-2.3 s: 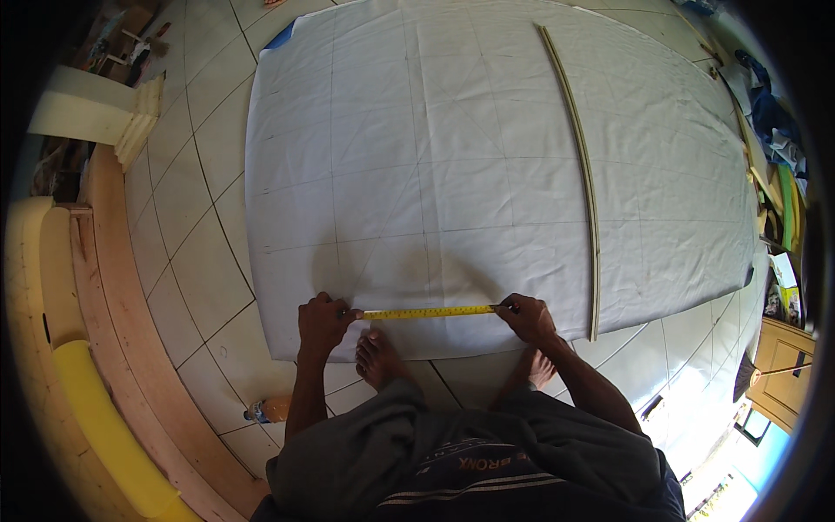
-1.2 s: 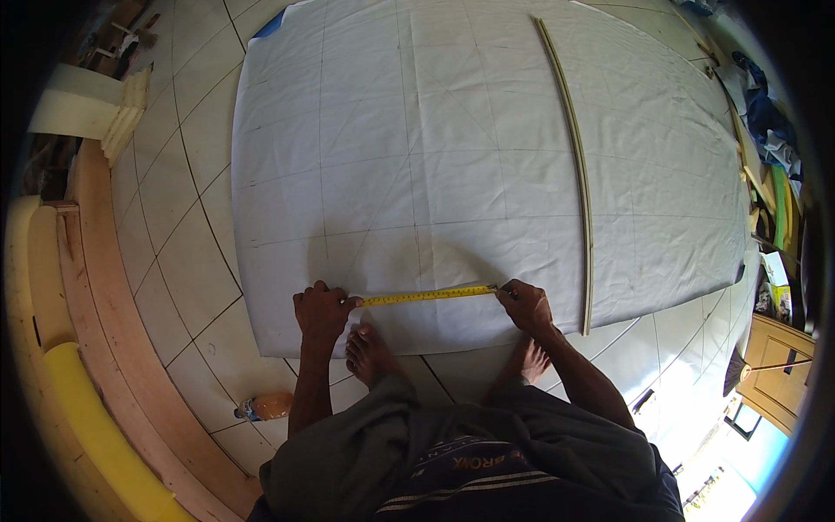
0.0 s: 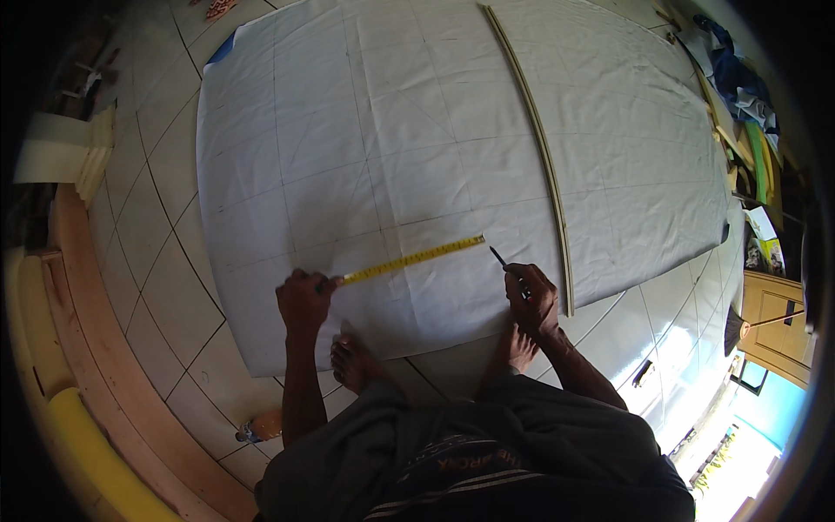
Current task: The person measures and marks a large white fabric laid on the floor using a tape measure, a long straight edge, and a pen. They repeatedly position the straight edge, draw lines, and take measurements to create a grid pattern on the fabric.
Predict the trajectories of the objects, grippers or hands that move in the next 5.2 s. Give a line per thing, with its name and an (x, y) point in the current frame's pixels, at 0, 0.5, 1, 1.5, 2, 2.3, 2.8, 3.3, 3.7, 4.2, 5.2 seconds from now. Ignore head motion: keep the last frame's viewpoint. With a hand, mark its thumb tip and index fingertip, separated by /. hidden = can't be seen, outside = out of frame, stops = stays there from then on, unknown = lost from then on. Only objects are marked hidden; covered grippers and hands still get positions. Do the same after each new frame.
teal tape measure with yellow blade: (398, 264) (389, 230) (394, 227) (399, 298) (402, 298) (404, 298) (402, 297) (382, 269) (307, 298) (285, 400) (285, 400)
long straight edge: (545, 150) (545, 150) (545, 150) (545, 150) (545, 150) (545, 150) (545, 150) (547, 151) (520, 149) (451, 166) (457, 177)
dark blue pen: (504, 264) (500, 267) (496, 262) (502, 277) (495, 283) (498, 282) (495, 288) (570, 254) (538, 250) (485, 261) (503, 306)
left hand: (339, 283)/(321, 285) (330, 241)/(311, 244) (332, 243)/(315, 246) (342, 312)/(325, 311) (344, 311)/(327, 310) (347, 311)/(331, 313) (344, 311)/(326, 312) (332, 305)/(319, 307) (324, 294)/(303, 281) (450, 247)/(446, 203) (463, 259)/(453, 205)
right hand: (509, 278)/(508, 269) (506, 283)/(506, 274) (505, 279)/(504, 268) (508, 285)/(507, 277) (502, 288)/(501, 282) (506, 287)/(503, 282) (496, 293)/(496, 288) (541, 268)/(555, 252) (523, 266)/(532, 254) (470, 290)/(477, 276) (492, 304)/(493, 301)

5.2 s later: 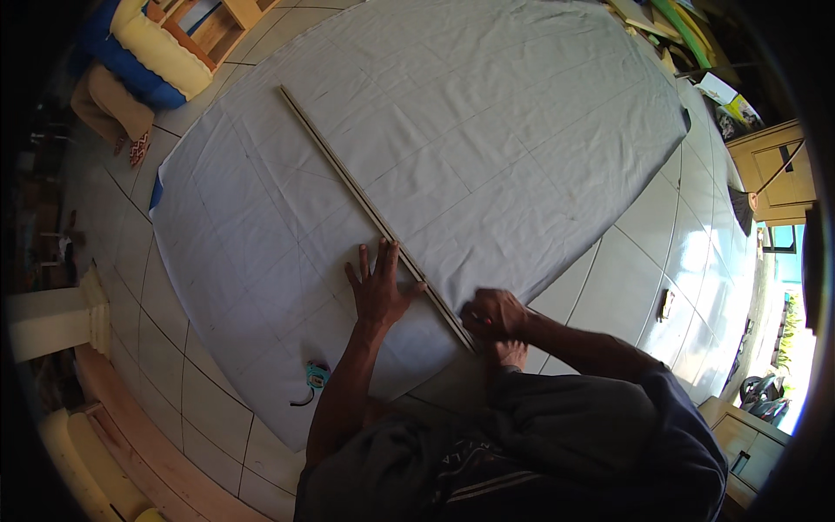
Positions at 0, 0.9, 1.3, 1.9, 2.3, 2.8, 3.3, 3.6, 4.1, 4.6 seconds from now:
long straight edge: (380, 219) (351, 230) (344, 337) (384, 359) (385, 350) (389, 346) (391, 344) (389, 345) (397, 342) (406, 337)
dark blue pen: (475, 313) (389, 299) (426, 295) (482, 288) (489, 281) (493, 272) (494, 270) (487, 269) (438, 296) (484, 268)
left hand: (423, 286)/(392, 243) (332, 403)/(316, 397) (322, 414)/(300, 414) (332, 393)/(306, 403) (332, 391)/(305, 400) (337, 392)/(310, 400) (341, 386)/(310, 399) stops
right hand: (464, 316)/(465, 313) (393, 317)/(401, 299) (440, 299)/(427, 294) (491, 297)/(477, 289) (494, 288)/(483, 281) (498, 281)/(485, 275) (495, 285)/(485, 276) (486, 285)/(478, 272) (429, 287)/(434, 287) (474, 275)/(472, 271)

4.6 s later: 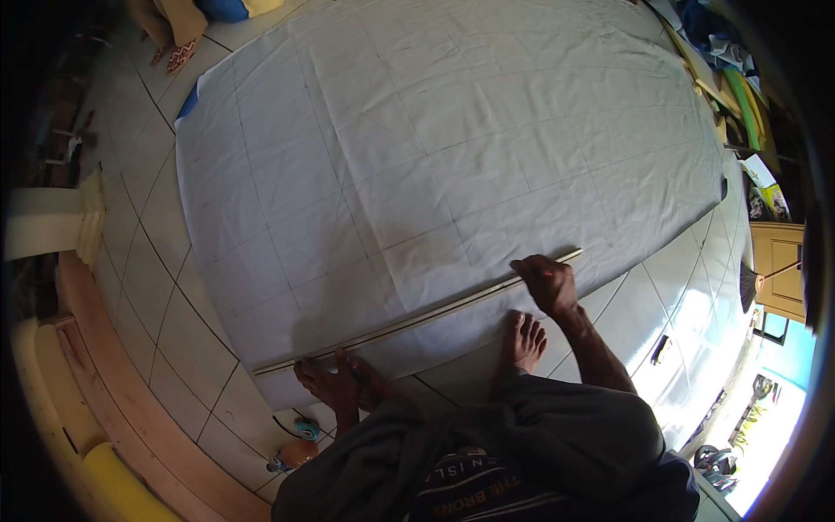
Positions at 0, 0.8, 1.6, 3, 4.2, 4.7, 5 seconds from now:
long straight edge: (424, 316) (385, 205) (421, 228) (438, 262) (426, 268) stops
dark blue pen: (524, 268) (512, 231) (552, 258) (555, 311) (552, 334) (554, 329) (562, 320)
left hand: (342, 351)/(303, 357) (358, 228)/(324, 206) (407, 245)/(383, 215) (423, 275)/(407, 243) (420, 287)/(406, 255) (421, 281)/(407, 249) (430, 278)/(408, 250)
right hand: (513, 272)/(512, 267) (499, 265)/(505, 255) (542, 289)/(544, 279) (549, 341)/(553, 331) (549, 365)/(549, 354) (549, 361)/(551, 348) (555, 352)/(558, 338)

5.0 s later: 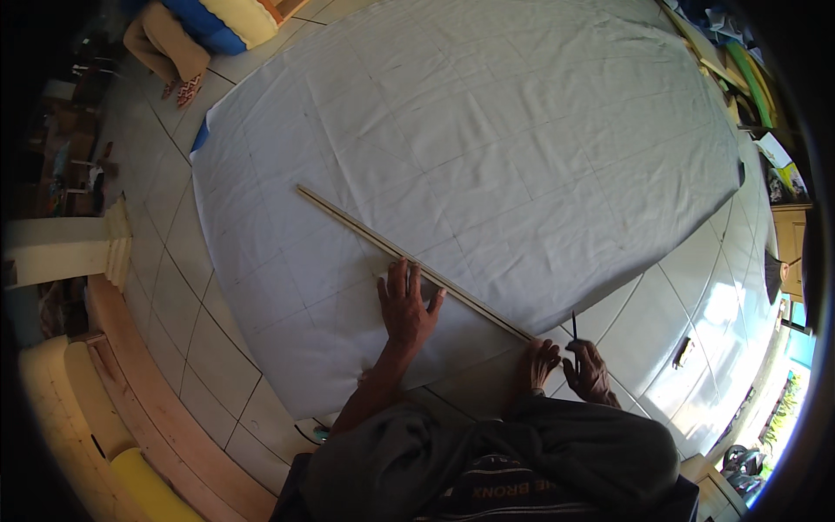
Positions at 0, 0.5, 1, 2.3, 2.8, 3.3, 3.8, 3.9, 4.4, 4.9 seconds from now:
long straight edge: (437, 279) (439, 279) (436, 277) (379, 251) (406, 253) (406, 265) stops
dark blue pen: (574, 328) (418, 243) (366, 217) (441, 180) (437, 173) stops
left hand: (440, 292)/(416, 266) (445, 292)/(418, 265) (447, 293)/(419, 266) (370, 306)/(355, 299) (406, 313)/(391, 296) (406, 315)/(395, 294) (405, 324)/(393, 300) (406, 325)/(394, 302) stops
right hand: (568, 361)/(570, 347) (422, 254)/(418, 239) (371, 229)/(367, 220) (443, 187)/(443, 177) (435, 179)/(437, 175) (435, 175)/(438, 172) stops

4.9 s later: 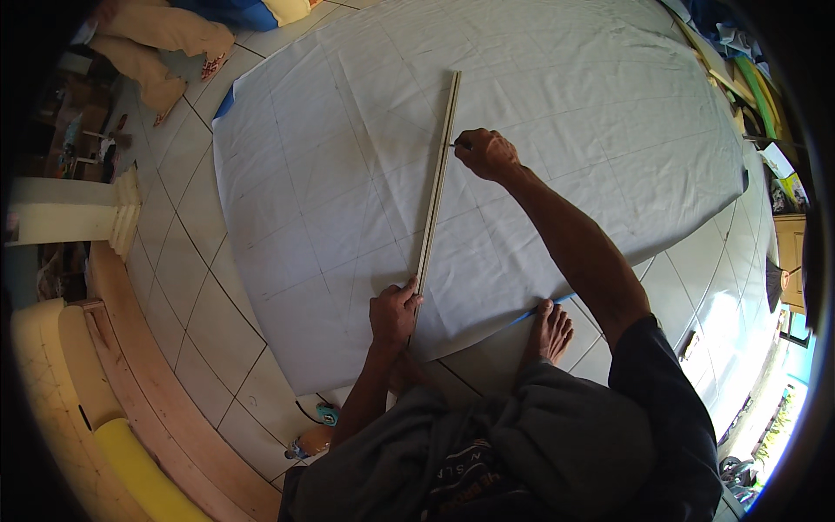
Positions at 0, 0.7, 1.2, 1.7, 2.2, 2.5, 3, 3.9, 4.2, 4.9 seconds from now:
long straight edge: (428, 235) (428, 231) (513, 121) (581, 150) (496, 155) (442, 157) (420, 163) (438, 173) stops
dark blue pen: (459, 145) (485, 266) (463, 263) (508, 254) (547, 245) (571, 240) (568, 227) (575, 225) (578, 224) (449, 118)
left hand: (422, 299)/(415, 277) (426, 291)/(413, 274) (421, 214)/(410, 195) (298, 315)/(279, 307) (266, 339)/(251, 330) (261, 316)/(242, 312) (386, 160)/(367, 136) unknown
right hand: (455, 149)/(459, 147) (461, 267)/(470, 268) (446, 268)/(443, 247) (577, 247)/(588, 230) (548, 252)/(553, 225) (514, 245)/(517, 219) (513, 245)/(514, 224) (519, 242)/(519, 222) (521, 240)/(521, 220) (437, 114)/(438, 113)

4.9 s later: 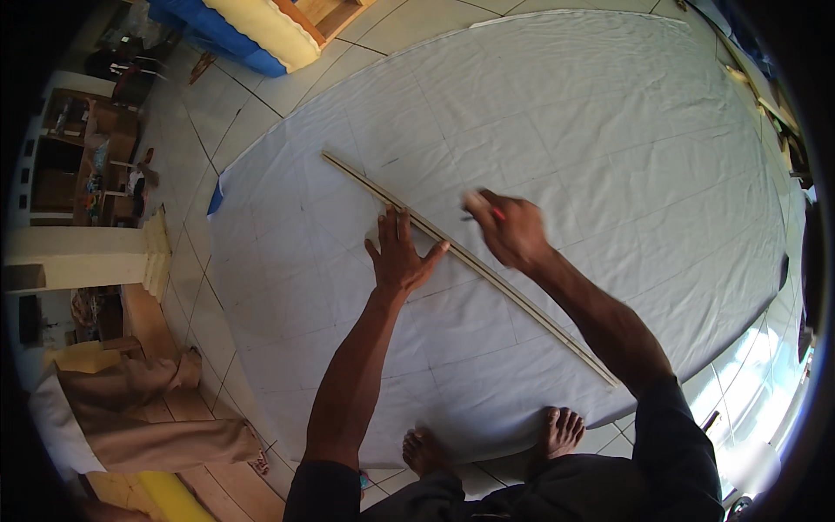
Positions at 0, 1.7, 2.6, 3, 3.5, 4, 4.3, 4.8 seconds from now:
long straight edge: (470, 261) (405, 277) (414, 261) (414, 267) stops
dark blue pen: (483, 215) (532, 336) (460, 139) (461, 136) (464, 136) (462, 135) (458, 131) (461, 123)
left hand: (445, 245)/(402, 210) (398, 312)/(388, 301) (408, 324)/(400, 304) (409, 325)/(402, 304) (412, 328)/(406, 307) (410, 327)/(403, 307) (410, 327)/(403, 306) (413, 331)/(410, 309)
right hand: (469, 213)/(471, 206) (528, 309)/(518, 295) (463, 139)/(466, 141) (458, 133)/(464, 136) (464, 133)/(469, 134) (461, 132)/(465, 135) (451, 131)/(461, 132) (450, 129)/(461, 130)

